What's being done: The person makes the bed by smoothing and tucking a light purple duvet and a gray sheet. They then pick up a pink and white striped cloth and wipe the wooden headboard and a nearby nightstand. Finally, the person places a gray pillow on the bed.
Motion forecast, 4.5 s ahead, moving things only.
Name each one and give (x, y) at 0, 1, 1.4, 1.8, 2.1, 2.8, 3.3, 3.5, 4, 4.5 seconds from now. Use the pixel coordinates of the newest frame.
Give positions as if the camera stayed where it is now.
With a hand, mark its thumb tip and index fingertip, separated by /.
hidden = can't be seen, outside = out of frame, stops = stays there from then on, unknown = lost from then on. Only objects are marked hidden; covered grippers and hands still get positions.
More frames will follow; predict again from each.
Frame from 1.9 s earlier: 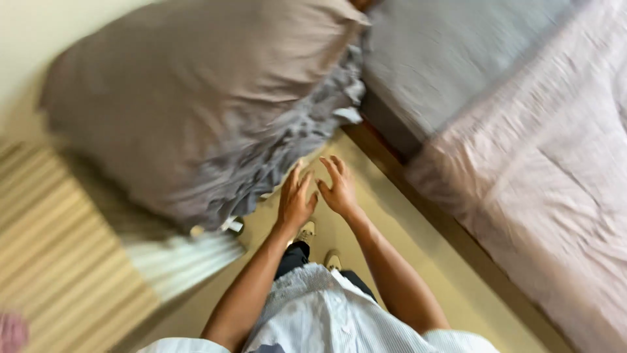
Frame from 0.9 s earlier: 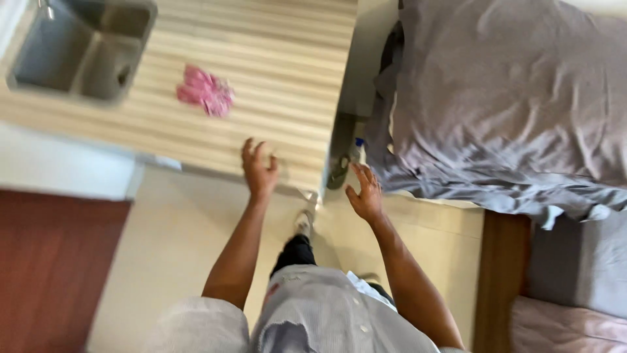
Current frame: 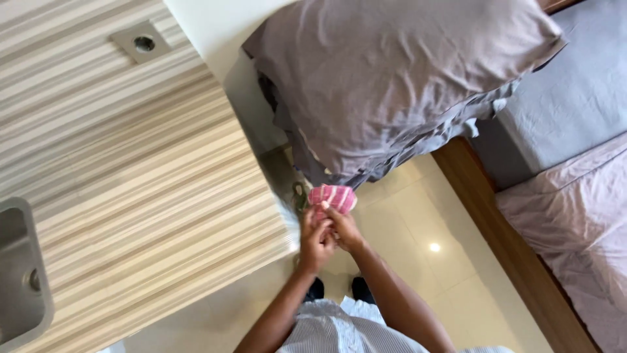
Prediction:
pink and white striped cloth: (332, 200) (370, 219) (302, 237) (291, 240) (310, 234) (461, 219) (527, 193) (569, 171) (619, 131) outside
left hand: (329, 230)/(330, 216) (371, 227)/(354, 207) (300, 230)/(293, 221) (269, 231)/(283, 230) (294, 224)/(302, 217) (452, 209)/(453, 207) (531, 183)/(524, 172) (563, 166)/(561, 150) (605, 120)/(623, 112) outside
right hand: (328, 206)/(321, 208) (381, 200)/(379, 188) (306, 217)/(304, 212) (293, 209)/(287, 210) (312, 219)/(313, 199) (475, 206)/(473, 198) (544, 186)/(547, 174) (590, 168)/(600, 158) (622, 146)/outside outside

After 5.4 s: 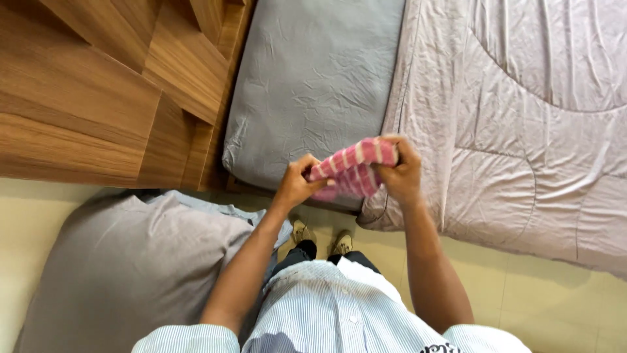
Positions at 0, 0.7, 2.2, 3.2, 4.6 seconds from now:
pink and white striped cloth: (353, 167) (359, 146) (352, 185) (234, 137) (76, 116)
left hand: (333, 182)/(321, 172) (322, 149)/(316, 145) (343, 176)/(345, 171) (218, 148)/(200, 130) (9, 187)/outside
right hand: (373, 156)/(376, 144) (396, 133)/(408, 119) (367, 182)/(343, 180) (243, 133)/(232, 124) (90, 162)/(54, 138)

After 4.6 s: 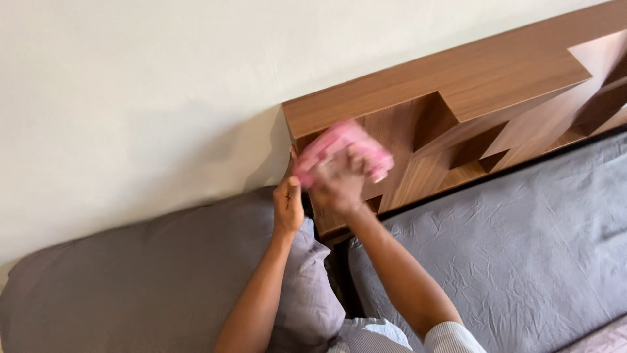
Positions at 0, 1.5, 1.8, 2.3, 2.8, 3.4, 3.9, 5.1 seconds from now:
pink and white striped cloth: (343, 153) (380, 145) (364, 150) (370, 153) (358, 156) (363, 147) (353, 150) (391, 159)
left hand: (295, 178)/(295, 153) (298, 178)/(298, 156) (309, 176)/(300, 154) (306, 179)/(301, 155) (300, 184)/(299, 159) (303, 166)/(303, 136) (297, 165)/(292, 131) (302, 171)/(300, 141)
right hand: (316, 178)/(320, 150) (350, 149)/(385, 127) (338, 169)/(358, 141) (357, 166)/(370, 134) (336, 187)/(336, 149) (358, 161)/(374, 127) (344, 177)/(326, 154) (364, 159)/(405, 144)

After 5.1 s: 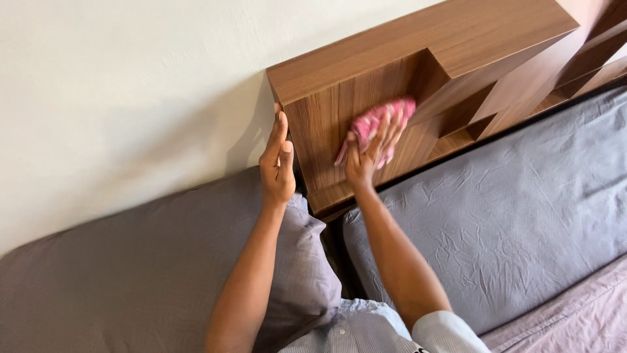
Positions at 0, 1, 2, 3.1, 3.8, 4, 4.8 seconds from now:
pink and white striped cloth: (378, 128) (342, 138) (342, 226) (216, 329) (354, 285) (375, 272) (363, 277)
left hand: (288, 145)/(283, 113) (294, 161)/(291, 136) (341, 242)/(322, 219) (197, 352)/(187, 322) (348, 292)/(339, 262) (375, 287)/(372, 258) (370, 275)/(361, 238)
right hand: (350, 131)/(391, 112) (329, 157)/(355, 128) (367, 225)/(355, 196) (232, 332)/(234, 299) (398, 269)/(401, 244) (399, 277)/(385, 245) (382, 270)/(387, 251)

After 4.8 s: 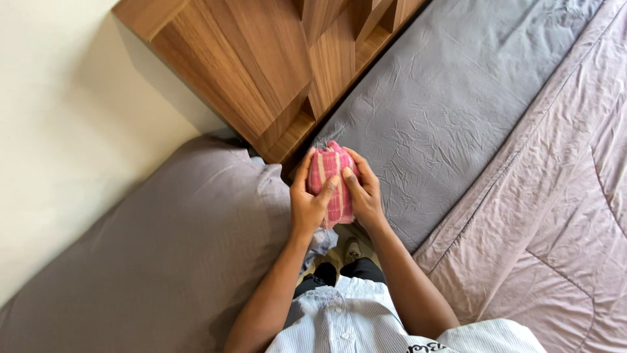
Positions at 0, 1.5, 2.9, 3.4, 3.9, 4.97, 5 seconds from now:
pink and white striped cloth: (331, 183) (366, 133) outside outside outside outside outside
left hand: (335, 177)/(315, 150) (355, 157)/(344, 123) (302, 13)/outside (261, 25)/outside (249, 17)/outside (180, 39)/(176, 27) (181, 37)/(177, 24)
right hand: (346, 170)/(344, 151) (376, 156)/(368, 130) outside outside (293, 1)/outside outside outside

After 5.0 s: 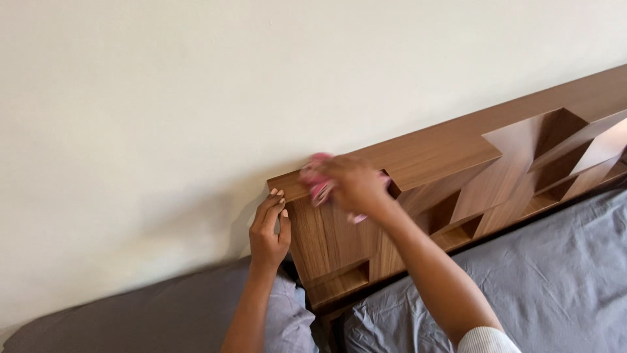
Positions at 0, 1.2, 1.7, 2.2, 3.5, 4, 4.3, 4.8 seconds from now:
pink and white striped cloth: (335, 183) (328, 199) (425, 166) (471, 149) (471, 144) (453, 151) (452, 155) (420, 168)
left hand: (282, 210)/(285, 202) (274, 206)/(276, 201) (383, 187)/(378, 165) (383, 190)/(377, 169) (404, 172)/(405, 157) (421, 172)/(417, 151) (413, 159)/(410, 138) (390, 147)/(392, 135)
right hand: (328, 185)/(303, 180) (338, 207)/(305, 203) (405, 181)/(397, 154) (447, 151)/(448, 131) (442, 152)/(447, 135) (430, 168)/(427, 147) (427, 174)/(426, 150) (395, 186)/(389, 161)

